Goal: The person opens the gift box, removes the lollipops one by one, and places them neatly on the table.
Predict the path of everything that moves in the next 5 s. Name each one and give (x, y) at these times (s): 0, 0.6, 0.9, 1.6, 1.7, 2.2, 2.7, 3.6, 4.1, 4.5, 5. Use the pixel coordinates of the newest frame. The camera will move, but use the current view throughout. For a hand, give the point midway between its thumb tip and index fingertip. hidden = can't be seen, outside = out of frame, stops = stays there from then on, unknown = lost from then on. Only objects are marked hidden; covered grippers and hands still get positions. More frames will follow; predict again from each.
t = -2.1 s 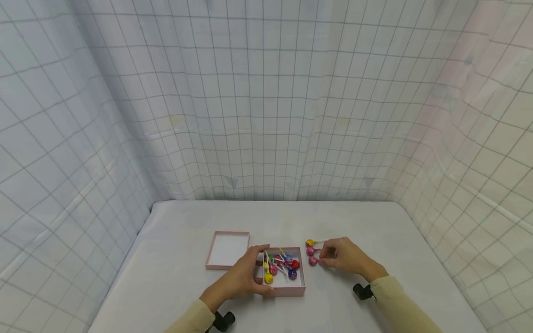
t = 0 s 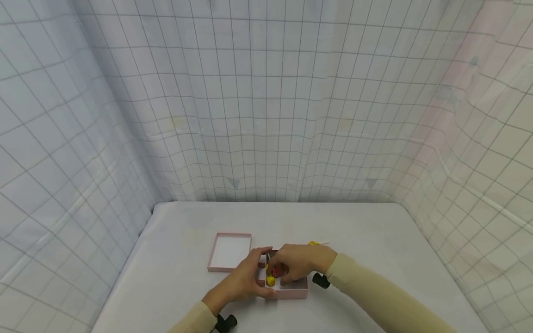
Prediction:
yellow lollipop: (271, 280) (274, 285) (275, 286) (272, 285) (273, 283) (274, 276) (277, 271) (293, 263) (302, 262) (308, 262) (313, 265)
right hand: (268, 279) (266, 283) (266, 287) (266, 284) (266, 283) (266, 276) (270, 272) (286, 265) (294, 264) (301, 265) (305, 267)

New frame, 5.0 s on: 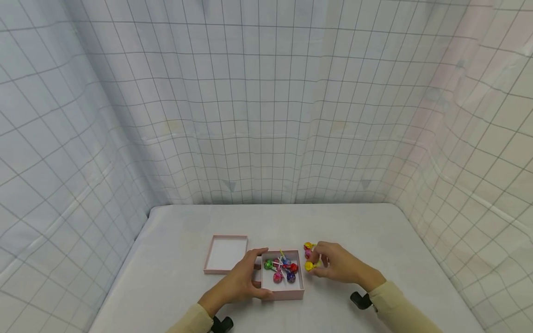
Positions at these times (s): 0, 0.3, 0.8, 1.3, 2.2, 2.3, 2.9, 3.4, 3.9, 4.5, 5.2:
right hand: (302, 268) (304, 269) (304, 273) (305, 275) (306, 268) (303, 266) (276, 262) (266, 275) (262, 283) (262, 277) (270, 274)

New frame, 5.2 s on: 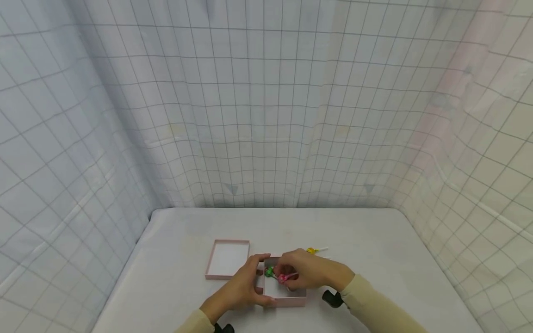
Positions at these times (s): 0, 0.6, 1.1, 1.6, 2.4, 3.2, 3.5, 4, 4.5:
pink lollipop: (282, 277) (296, 272) (307, 271) (313, 274) (316, 282) (316, 288) stops
right hand: (272, 280) (286, 274) (296, 276) (303, 277) (305, 284) (305, 290) (305, 290) (304, 285) (291, 271)

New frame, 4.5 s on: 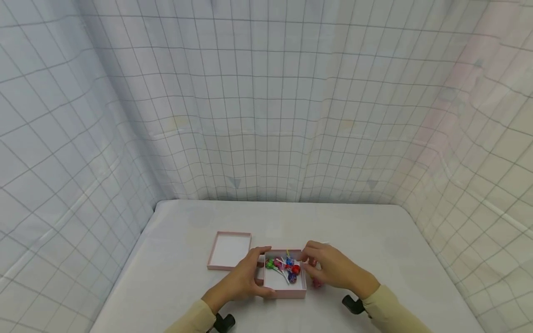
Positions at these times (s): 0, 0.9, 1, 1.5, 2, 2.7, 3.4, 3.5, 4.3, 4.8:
green lollipop: (270, 265) (270, 265) (270, 269) (269, 277) (272, 279) (271, 268) (285, 246) (288, 244) (307, 233) (308, 234)
right hand: (292, 265) (264, 273) (264, 274) (263, 278) (263, 280) (264, 268) (276, 248) (278, 246) (297, 236) (299, 235)

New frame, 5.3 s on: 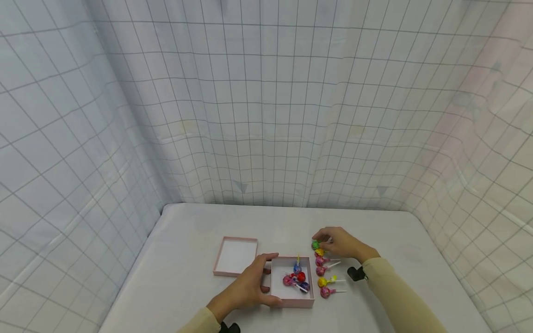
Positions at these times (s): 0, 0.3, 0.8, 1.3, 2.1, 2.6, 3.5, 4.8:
right hand: (308, 244) (308, 244) (312, 245) (313, 242) (303, 242) (289, 257) (277, 283) (275, 282)

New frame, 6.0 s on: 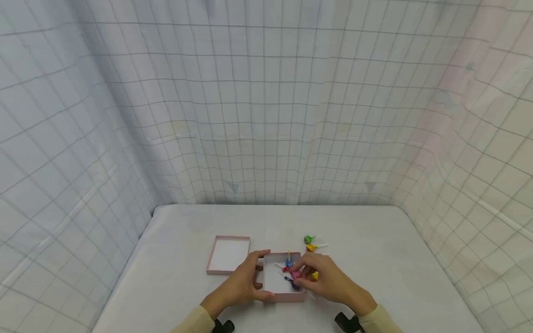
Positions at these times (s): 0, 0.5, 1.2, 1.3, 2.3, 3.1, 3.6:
pink lollipop: (295, 275) (309, 282) (319, 290) (319, 291) (319, 295) stops
right hand: (285, 277) (297, 283) (308, 292) (308, 292) (308, 298) (308, 291) (298, 278)

